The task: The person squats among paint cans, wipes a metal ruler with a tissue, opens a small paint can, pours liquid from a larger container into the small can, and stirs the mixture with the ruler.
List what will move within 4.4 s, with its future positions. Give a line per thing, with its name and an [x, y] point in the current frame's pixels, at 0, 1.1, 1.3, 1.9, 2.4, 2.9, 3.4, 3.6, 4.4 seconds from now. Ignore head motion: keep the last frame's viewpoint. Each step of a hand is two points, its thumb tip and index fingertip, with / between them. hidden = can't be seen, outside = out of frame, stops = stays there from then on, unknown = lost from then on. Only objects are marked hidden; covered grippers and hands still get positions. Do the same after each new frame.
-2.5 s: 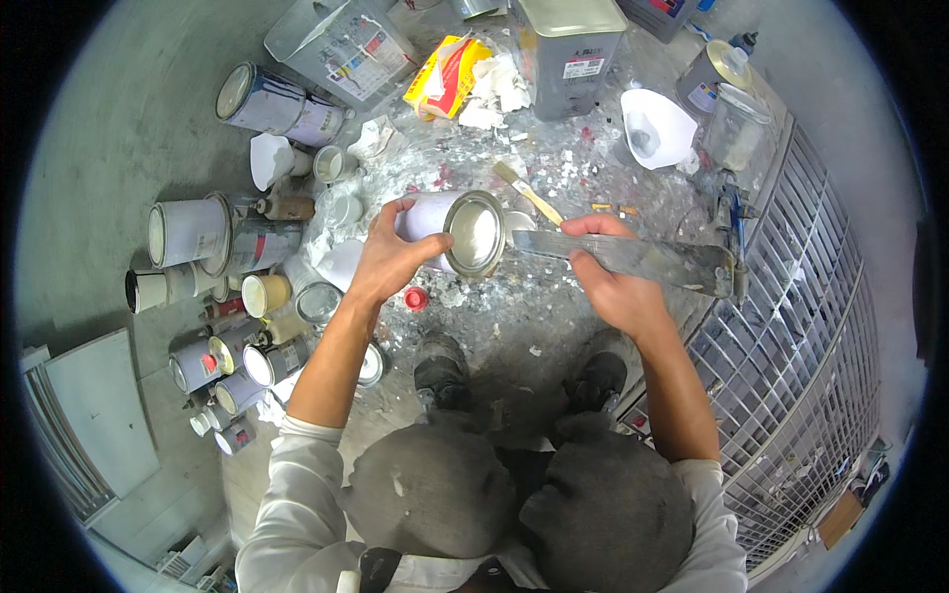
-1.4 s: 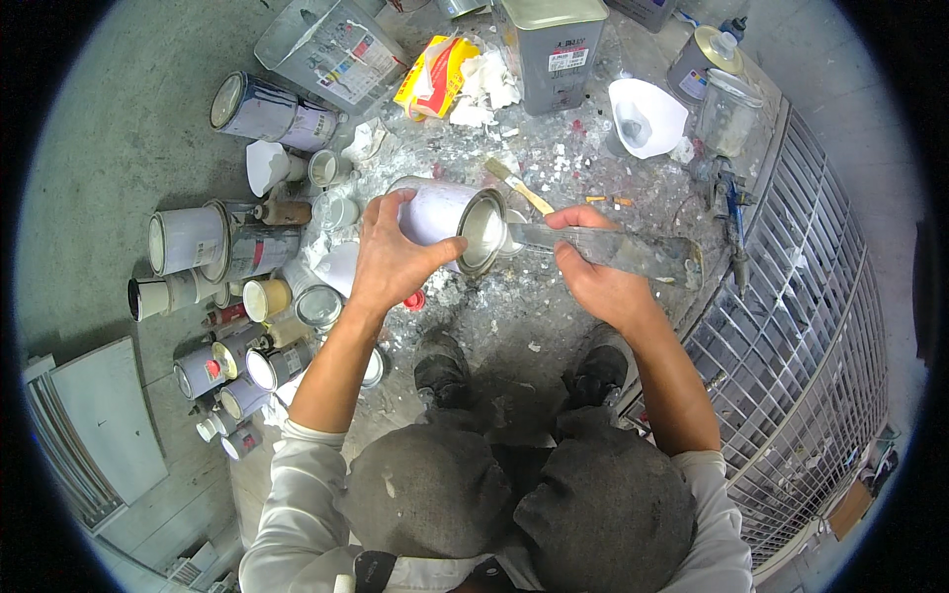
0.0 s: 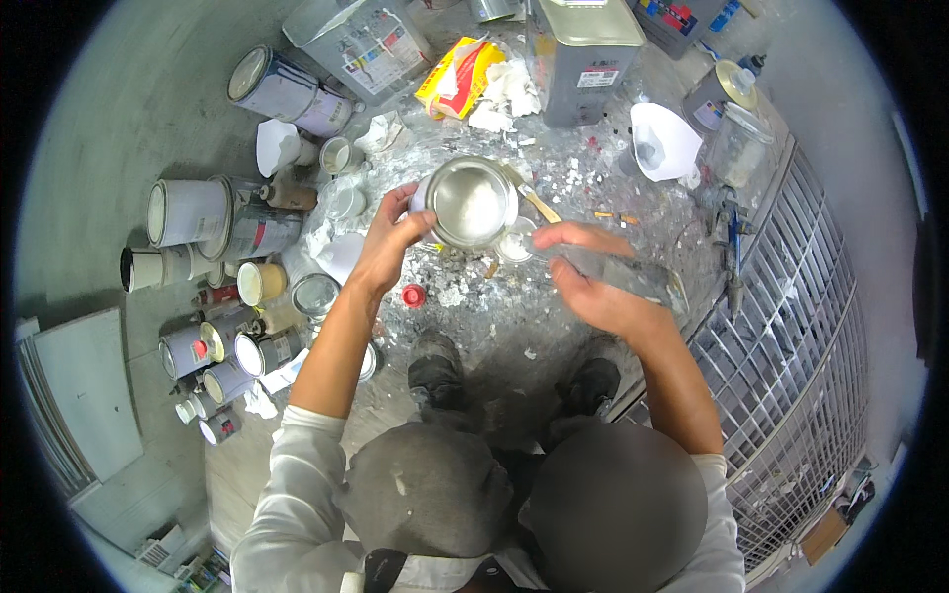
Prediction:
small open white paint can: [466, 203] [395, 153] stops
long metal ruler: [611, 271] [588, 206] [595, 195] [613, 168] [575, 153] [373, 72] [308, 122] [354, 89] [479, 82]
small clear plastic mixing cup: [517, 242] [515, 240] [503, 238] [480, 219] [477, 224] [424, 243] [359, 238] [380, 227] [434, 242]
large gray rectangular tin with spout and handle: [583, 56] [583, 56] [583, 56] [583, 56] [583, 56] [583, 56] [580, 36] [586, 84] [569, 247]
left hand: [429, 214]/[416, 188] [541, 262]/[519, 223] [536, 259]/[515, 220] [524, 243]/[500, 202] [522, 246]/[498, 198] [482, 268]/[464, 215] [431, 252]/[396, 214] [445, 240]/[412, 200] [492, 252]/[470, 209]
right hand: [559, 258]/[544, 239] [548, 220]/[551, 217] [559, 211]/[558, 202] [618, 156]/[615, 158] [585, 133]/[585, 129] [514, 91]/[584, 48] [566, 56]/[670, 38] [606, 118]/[721, 56] [637, 317]/[586, 190]

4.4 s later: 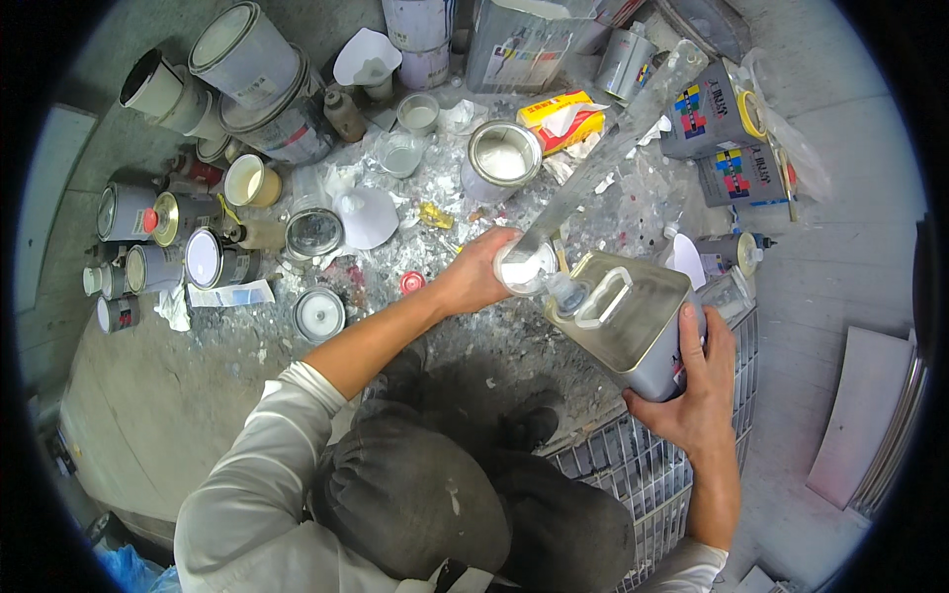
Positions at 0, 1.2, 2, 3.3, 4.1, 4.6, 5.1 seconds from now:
long metal ruler: [605, 153] [602, 143] [494, 57] [663, 219] [671, 240] [673, 237] [674, 247]
small clear plastic mixing cup: [525, 265] [525, 264] [482, 216] [516, 242] stops
large gray rectangular tin with spout and handle: [629, 326] [630, 321] [683, 164] [669, 150] stops
left hand: [529, 288]/[526, 242] [529, 289]/[525, 239] [505, 251]/[489, 189] [520, 265]/[511, 214] [520, 260]/[507, 212] stops
right hand: [645, 393]/[683, 304] [643, 393]/[674, 300] [678, 171]/[747, 202] [575, 226]/[586, 206] [578, 242]/[595, 207] [585, 238]/[592, 210] [583, 240]/[603, 233]

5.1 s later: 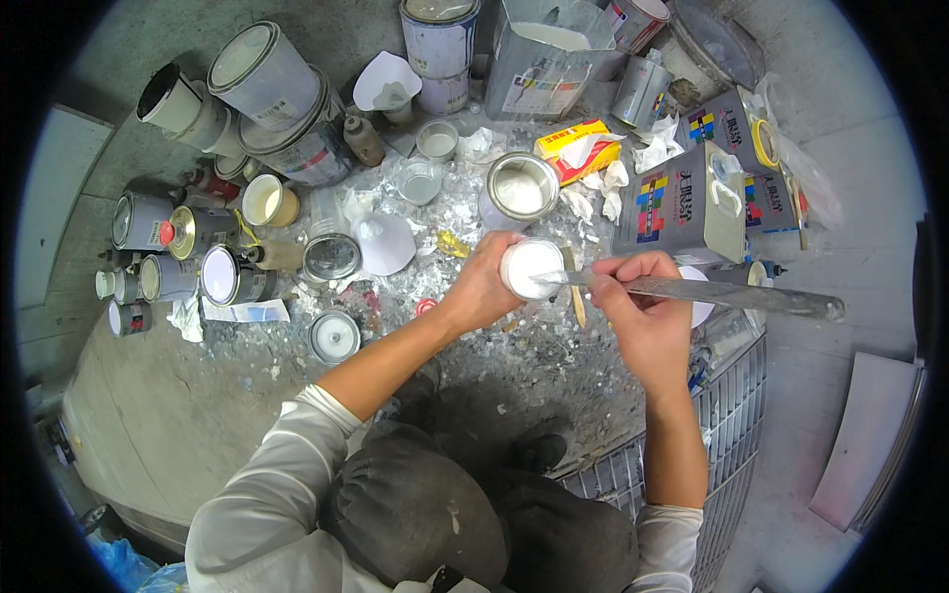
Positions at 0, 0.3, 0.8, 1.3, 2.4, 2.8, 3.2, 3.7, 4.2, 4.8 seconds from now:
long metal ruler: [687, 289] [691, 288] [682, 294] [686, 283] [687, 295] [688, 259] [678, 255] [722, 242] [672, 174] [659, 154]
small clear plastic mixing cup: [532, 268] [533, 267] [536, 266] [533, 266] [536, 269] [534, 264] [528, 252] [523, 243] [485, 182] [494, 182]
left hand: [536, 292]/[522, 240] [536, 289]/[524, 239] [538, 286]/[526, 238] [536, 286]/[522, 237] [536, 293]/[528, 240] [536, 291]/[526, 239] [537, 280]/[524, 230] [532, 270]/[518, 219] [473, 206]/[473, 163] [498, 214]/[490, 166]
right hand: [599, 281]/[618, 275] [595, 273]/[613, 262] [602, 269]/[610, 255] [600, 274]/[616, 245] [582, 295]/[600, 278] [620, 258]/[615, 251] [710, 246]/[691, 238] [772, 246]/[747, 227] [669, 160]/[649, 156] [638, 141]/[623, 157]

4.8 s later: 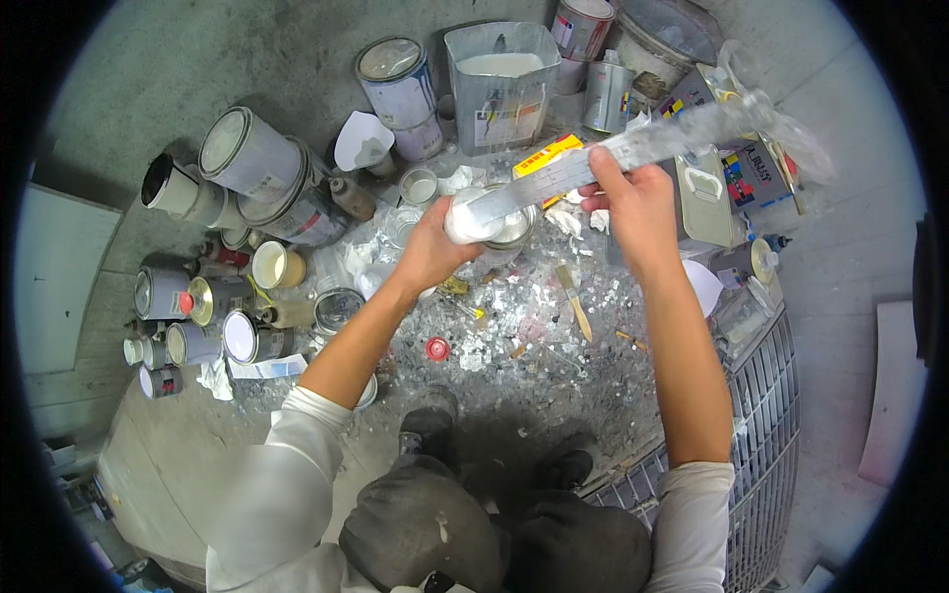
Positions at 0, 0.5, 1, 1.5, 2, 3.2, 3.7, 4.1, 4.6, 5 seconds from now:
long metal ruler: [615, 157] [549, 136] [530, 131] [582, 159] [634, 207] [574, 140] [555, 125] [618, 171] [682, 283] [682, 310]
small clear plastic mixing cup: [473, 218] [504, 282] [492, 280] [521, 289] [542, 317] [509, 290] [498, 279] [531, 303] [539, 314] [540, 306]
large gray rectangular tin with spout and handle: [687, 202] [687, 202] [676, 201] [642, 363] [617, 401] [638, 350] [668, 180] [664, 197] stops
left hand: [481, 247]/[467, 203] [526, 315]/[515, 255] [515, 309]/[495, 257] [531, 314]/[515, 263] [546, 340]/[538, 291] [521, 320]/[507, 263] [514, 309]/[497, 248] [539, 332]/[533, 273] [534, 339]/[540, 284] [540, 328]/[529, 277]
right hand: [590, 150]/[583, 169] [656, 220]/[719, 222] [676, 214]/[745, 225] [672, 412]/[760, 302] [649, 429]/[695, 309] [652, 371]/[731, 273] [665, 189]/[734, 200] [641, 252]/[682, 231] [600, 279]/[597, 269] [595, 314]/[608, 275]

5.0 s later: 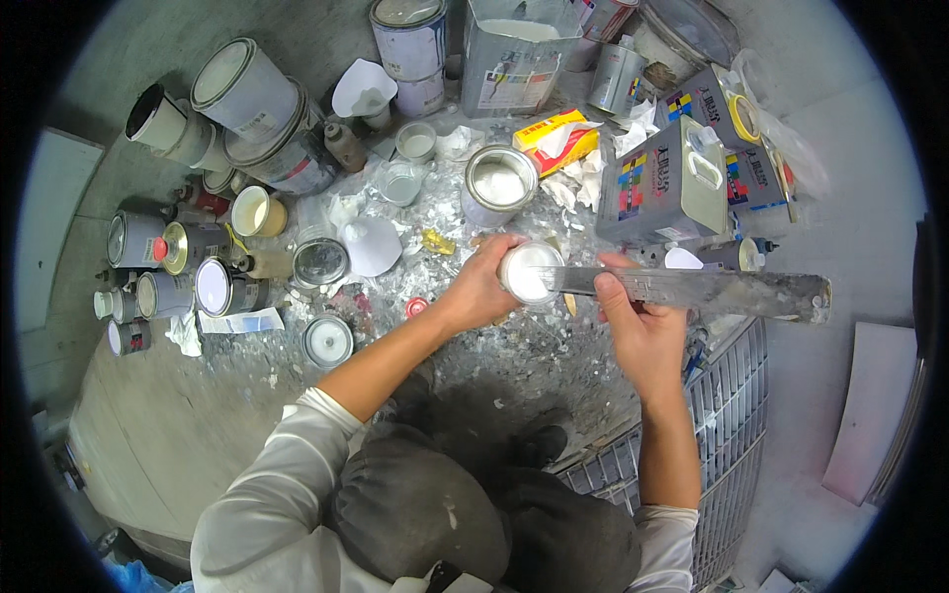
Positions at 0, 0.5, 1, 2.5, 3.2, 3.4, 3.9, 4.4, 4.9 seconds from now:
long metal ruler: [684, 289] [682, 282] [675, 283] [668, 277] [675, 264] [675, 265] [687, 262] [733, 269] [692, 271]
small clear plastic mixing cup: [532, 273] [530, 269] [527, 262] [527, 271] [527, 261] [529, 260] [521, 251] [521, 248] [529, 260]
left hand: [529, 295]/[524, 243] [530, 292]/[521, 242] [525, 288]/[518, 237] [526, 293]/[518, 243] [528, 286]/[520, 236] [527, 285]/[519, 234] [524, 277]/[512, 230] [520, 274]/[508, 227] [527, 283]/[521, 232]
right hand: [597, 283]/[611, 246] [601, 275]/[604, 264] [600, 276]/[607, 259] [607, 278]/[619, 250] [646, 261]/[641, 244] [640, 260]/[636, 245] [726, 269]/[715, 251] [796, 298]/[785, 264] [617, 265]/[638, 224]

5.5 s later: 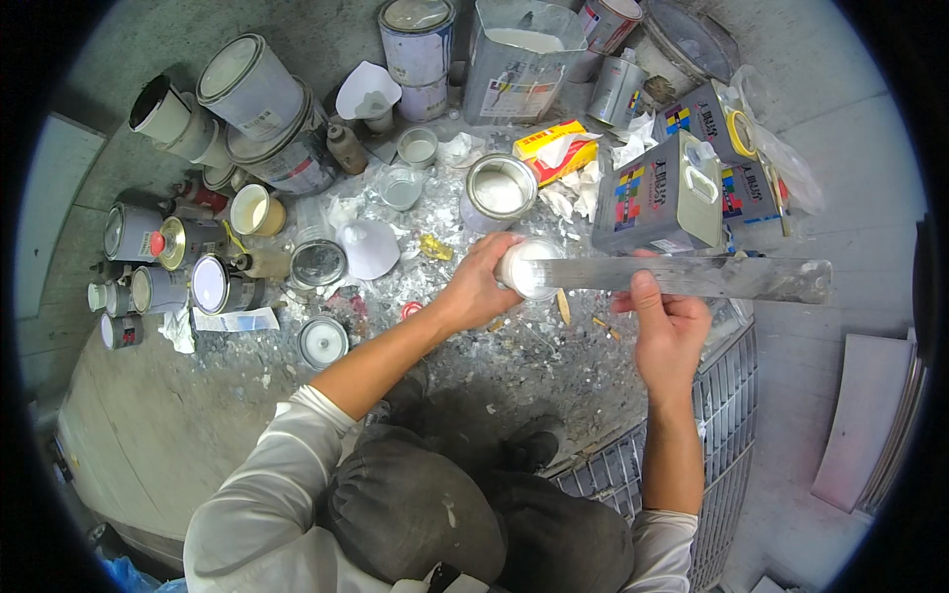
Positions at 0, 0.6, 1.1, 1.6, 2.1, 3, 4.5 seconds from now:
long metal ruler: [679, 276] [667, 268] [740, 280] [779, 287] [789, 290] [705, 289] [789, 286]
right hand: [639, 275]/[634, 258] [687, 265]/[675, 250] [806, 312]/[794, 276] [857, 358]/[855, 301] [876, 383]/[879, 317] [703, 291]/[698, 266] [873, 390]/[877, 325]

